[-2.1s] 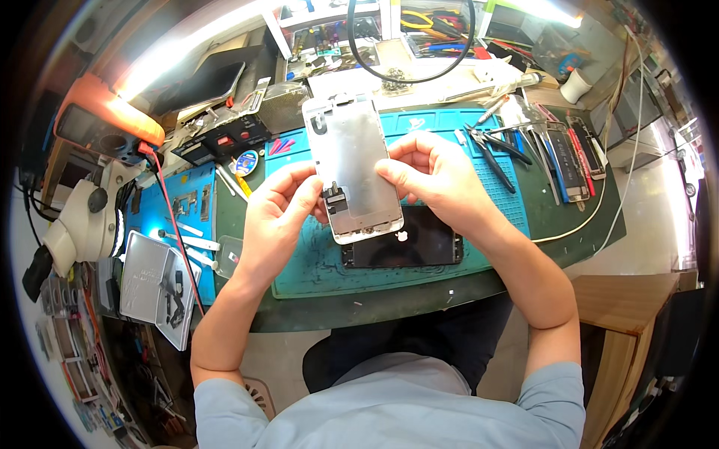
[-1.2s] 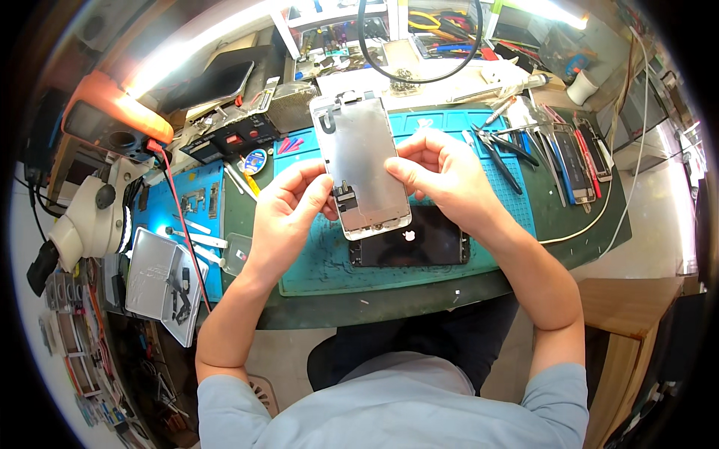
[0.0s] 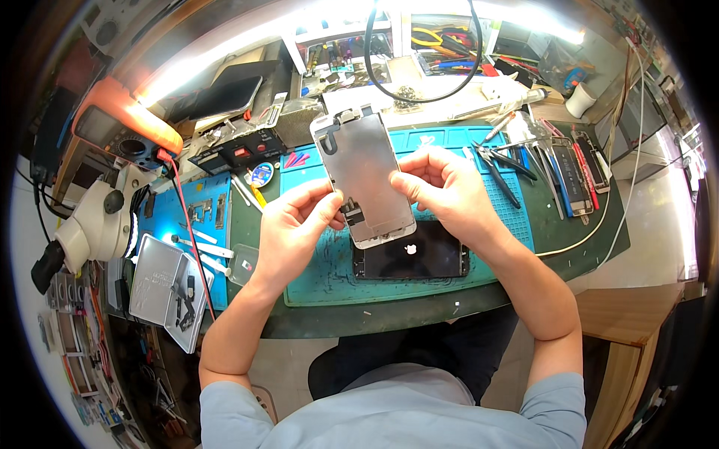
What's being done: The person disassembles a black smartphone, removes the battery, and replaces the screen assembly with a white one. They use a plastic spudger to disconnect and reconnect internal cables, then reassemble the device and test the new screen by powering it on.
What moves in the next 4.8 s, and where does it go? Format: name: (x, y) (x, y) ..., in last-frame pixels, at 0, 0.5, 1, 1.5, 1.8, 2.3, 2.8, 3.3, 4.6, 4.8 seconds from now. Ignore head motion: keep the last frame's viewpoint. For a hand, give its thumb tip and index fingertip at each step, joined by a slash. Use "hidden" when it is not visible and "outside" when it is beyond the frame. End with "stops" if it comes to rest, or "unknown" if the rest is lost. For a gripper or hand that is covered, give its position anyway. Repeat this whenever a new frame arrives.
white phone screen assembly: (364, 176) (365, 179) (450, 134) (422, 159) (420, 162) (427, 152) stops
black smartphone: (411, 249) (411, 249) (411, 249) (411, 249) (411, 249) (414, 234) (415, 194) (409, 173) (441, 191) (443, 191)
left hand: (337, 201)/(341, 183) (337, 200)/(345, 183) (337, 198)/(339, 182) (368, 289)/(388, 206) (362, 287)/(385, 206) (357, 256)/(370, 176) (331, 183)/(348, 151) (354, 154)/(435, 160) (394, 181)/(449, 185) (403, 188)/(449, 188)
right hand: (394, 180)/(391, 174) (395, 178)/(393, 172) (467, 122)/(461, 112) (443, 149)/(449, 134) (431, 147)/(436, 135) (409, 190)/(402, 199) (419, 150)/(399, 156) (424, 137)/(406, 154) (466, 127)/(452, 131) (464, 127)/(453, 131)

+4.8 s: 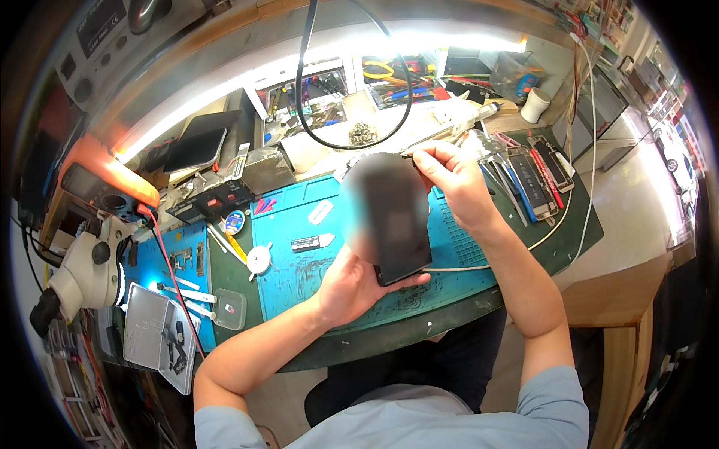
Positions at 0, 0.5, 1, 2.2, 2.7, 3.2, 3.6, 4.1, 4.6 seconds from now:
left hand: (363, 223)/(407, 217) (405, 261)/(412, 223) (400, 256)/(405, 227) (392, 246)/(403, 220) (404, 260)/(404, 224) (403, 258)/(405, 223) (399, 253)/(400, 219) (395, 247)/(402, 219) (362, 220)/(405, 220)
right hand: (415, 157)/(406, 162) (416, 158)/(407, 164) (413, 154)/(401, 161) (396, 185)/(391, 160) (394, 186)/(390, 159) (399, 184)/(401, 161) (398, 187)/(400, 167) (400, 176)/(400, 152) (412, 163)/(392, 152)

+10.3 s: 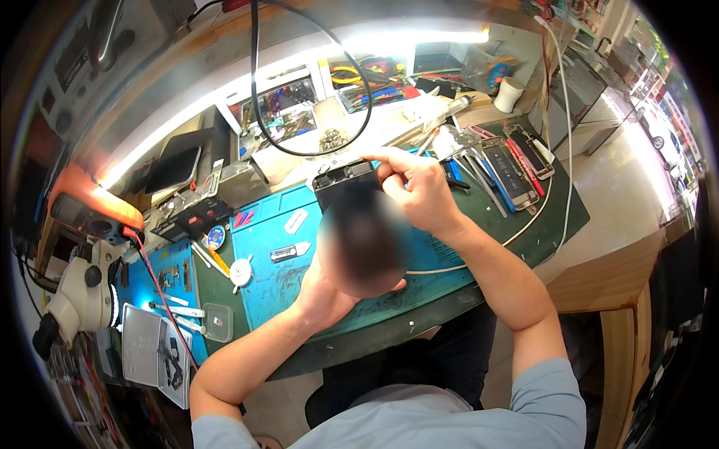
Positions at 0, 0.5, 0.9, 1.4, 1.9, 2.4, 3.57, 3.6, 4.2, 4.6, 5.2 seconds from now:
black smartphone: (361, 226) (355, 228) (355, 227) (355, 227) (357, 227) (358, 225) (364, 289) (364, 289) (357, 294) stops
right hand: (388, 179)/(364, 155) (383, 180)/(362, 158) (382, 180)/(360, 159) (383, 180)/(357, 157) (387, 178)/(361, 157) (351, 209)/(345, 190) (350, 283)/(334, 258) (350, 282)/(335, 258) (367, 243)/(347, 238) (381, 217)/(362, 217) (466, 243)/(453, 232)

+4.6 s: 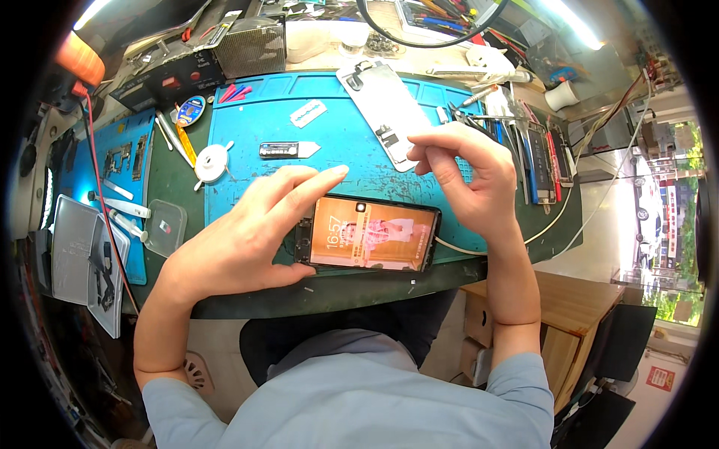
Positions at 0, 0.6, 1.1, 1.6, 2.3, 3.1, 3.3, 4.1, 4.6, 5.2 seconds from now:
right hand: (432, 147)/(411, 137) (505, 216)/(500, 200) (499, 233)/(496, 219) (493, 229)/(490, 217) (488, 230)/(486, 218) stops

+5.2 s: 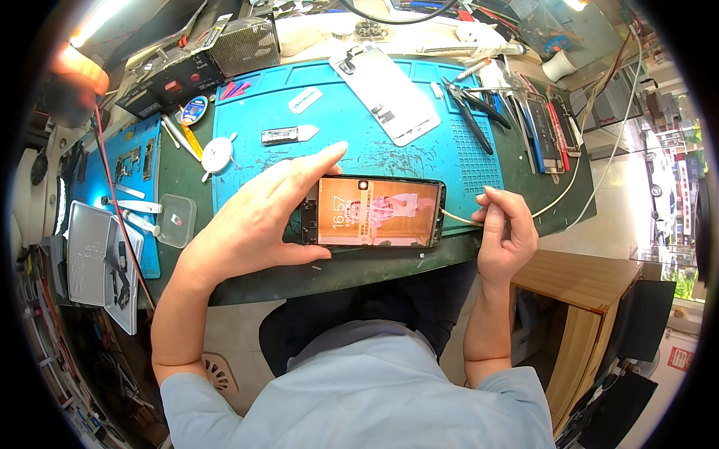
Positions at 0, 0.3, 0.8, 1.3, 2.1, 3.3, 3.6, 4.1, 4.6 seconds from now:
right hand: (494, 200)/(487, 188) (493, 202)/(486, 189) (373, 287)/(359, 224) (369, 294)/(345, 233) (408, 260)/(405, 177) (453, 199)/(450, 149) (441, 211)/(441, 200) (411, 207)/(407, 192) (410, 207)/(401, 188)

